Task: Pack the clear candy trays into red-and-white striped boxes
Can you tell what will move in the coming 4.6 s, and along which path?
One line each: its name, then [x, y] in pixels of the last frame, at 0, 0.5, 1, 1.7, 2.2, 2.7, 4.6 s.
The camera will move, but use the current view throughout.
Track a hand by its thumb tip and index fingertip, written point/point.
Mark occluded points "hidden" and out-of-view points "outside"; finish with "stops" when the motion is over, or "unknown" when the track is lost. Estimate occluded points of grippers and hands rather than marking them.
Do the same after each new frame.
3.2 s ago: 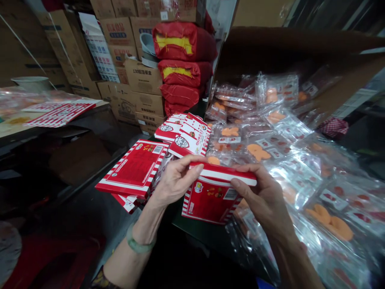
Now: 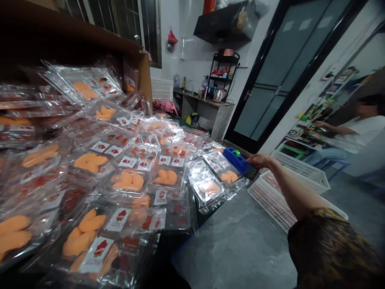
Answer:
right hand: [246, 155]/[247, 158] [249, 158]/[248, 159] [191, 183]/[194, 185] unknown

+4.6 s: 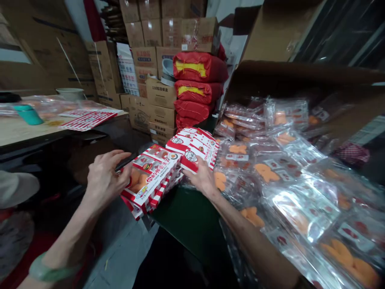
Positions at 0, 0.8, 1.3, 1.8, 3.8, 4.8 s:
red-and-white striped box: [199, 153] [218, 187] [220, 199] [219, 197] [272, 246] [216, 185]
left hand: [138, 164]/[137, 160] [239, 179]/[247, 157] [222, 185]/[214, 179] unknown
right hand: [183, 171]/[192, 156] [266, 153]/[267, 167] [261, 170]/[258, 169] [235, 187]/[242, 186] unknown

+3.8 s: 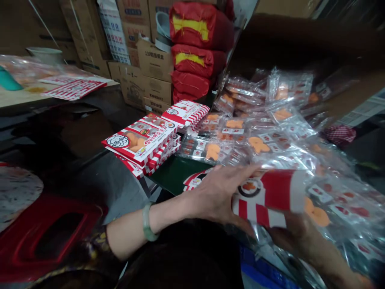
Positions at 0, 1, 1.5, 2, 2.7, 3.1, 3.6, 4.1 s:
red-and-white striped box: [253, 195] [210, 150] [205, 156] [209, 150] stops
left hand: [260, 237]/[261, 165] [205, 151]/[200, 135] [201, 149]/[200, 126] [212, 152]/[198, 124] [197, 133]/[201, 131] [200, 128]/[198, 124] [202, 130]/[198, 131] [207, 129]/[205, 135]

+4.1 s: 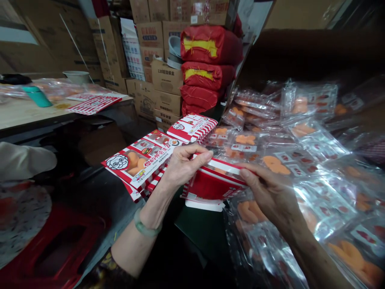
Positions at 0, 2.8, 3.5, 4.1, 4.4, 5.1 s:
red-and-white striped box: [217, 180] [213, 183] [216, 177] [228, 215] [217, 226] [218, 198]
clear candy tray: [319, 197] [319, 197] [319, 197] [319, 197] [319, 197] [263, 132]
left hand: [213, 155]/[210, 161] [209, 169]/[206, 164] [213, 177]/[212, 174] [199, 193]/[188, 172] [217, 199]/[214, 188] [213, 158]/[218, 162]
right hand: [243, 172]/[234, 169] [322, 228]/[303, 233] [225, 168]/[216, 192] [252, 201]/[258, 190] [246, 200]/[241, 189] [251, 162]/[244, 154]

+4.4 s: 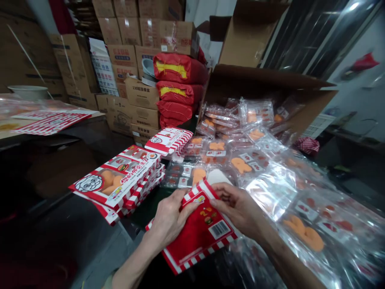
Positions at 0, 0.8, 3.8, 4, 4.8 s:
red-and-white striped box: [196, 225] [193, 199] [182, 200] [190, 206] [188, 193]
clear candy tray: [272, 189] [223, 139] [204, 153] [195, 166] hidden
left hand: [194, 201]/[191, 192] [186, 165]/[192, 167] [174, 175]/[158, 158] [181, 178]/[166, 161] [181, 176]/[167, 171]
right hand: [214, 195]/[211, 188] [218, 164]/[213, 158] [216, 108]/[226, 126] [190, 153]/[202, 148] [198, 186]/[178, 172]

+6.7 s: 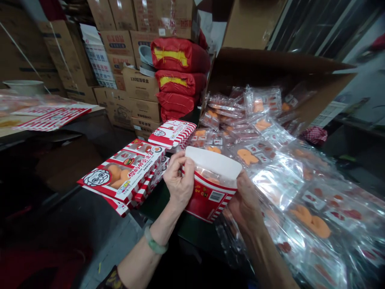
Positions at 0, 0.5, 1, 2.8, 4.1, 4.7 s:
red-and-white striped box: [209, 186] [203, 191] [206, 191] hidden [208, 192] [211, 183]
left hand: [188, 162]/[191, 164] [180, 174]/[181, 173] [201, 177]/[204, 170] unknown
right hand: [240, 179]/[232, 171] [232, 176]/[229, 177] [224, 181]/[220, 170] unknown

